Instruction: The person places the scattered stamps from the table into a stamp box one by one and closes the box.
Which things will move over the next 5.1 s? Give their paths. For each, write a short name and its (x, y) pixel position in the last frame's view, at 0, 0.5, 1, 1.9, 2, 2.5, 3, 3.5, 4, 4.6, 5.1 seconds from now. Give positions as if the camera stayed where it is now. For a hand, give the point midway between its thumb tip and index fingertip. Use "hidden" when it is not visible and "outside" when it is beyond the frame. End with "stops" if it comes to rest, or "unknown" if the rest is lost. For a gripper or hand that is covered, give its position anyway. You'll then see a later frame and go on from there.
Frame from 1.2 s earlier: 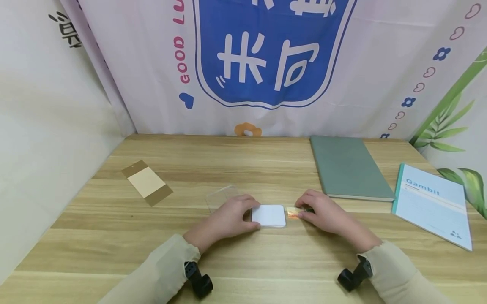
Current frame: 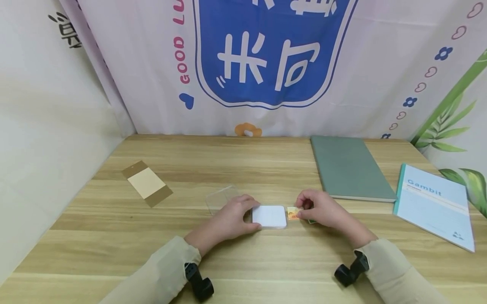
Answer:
orange and yellow stamp: (294, 214) (295, 208) (295, 204) (278, 207) (277, 208) (268, 212) (261, 215) stops
right hand: (292, 211) (292, 204) (293, 201) (276, 203) (274, 204) (265, 207) (260, 211) (258, 211) (257, 211) (257, 209) (266, 202)

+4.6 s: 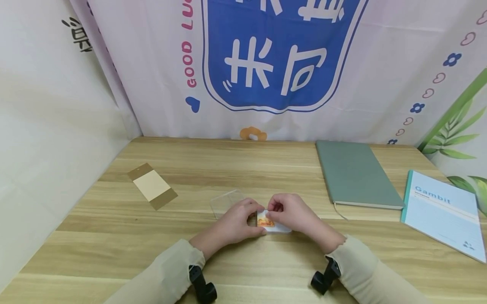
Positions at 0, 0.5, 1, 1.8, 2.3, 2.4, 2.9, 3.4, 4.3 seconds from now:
right hand: (262, 213) (271, 206) (293, 209) (309, 217) (310, 220) (310, 220) (310, 221) (312, 221) (310, 215)

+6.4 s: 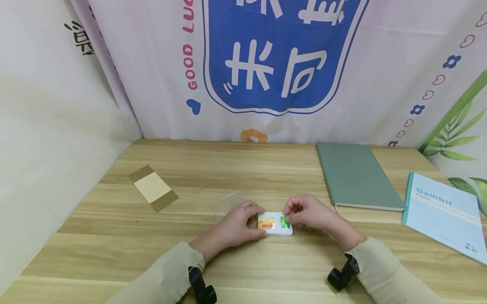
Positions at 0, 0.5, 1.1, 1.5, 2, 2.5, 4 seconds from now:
right hand: (280, 218) (279, 218) (280, 218) (278, 209) (256, 195) (237, 197) (234, 203)

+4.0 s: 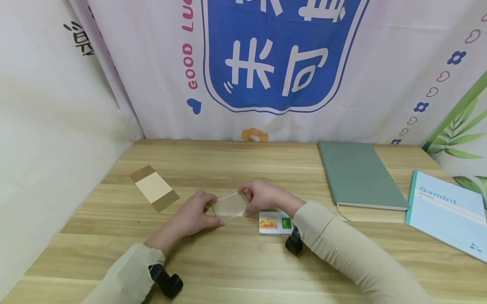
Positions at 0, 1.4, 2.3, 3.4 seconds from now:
clear plastic box lid: (230, 207) (250, 204) (272, 217) (276, 222)
left hand: (215, 212) (230, 206) (251, 216) (257, 221)
right hand: (235, 202) (257, 203) (279, 215) (281, 222)

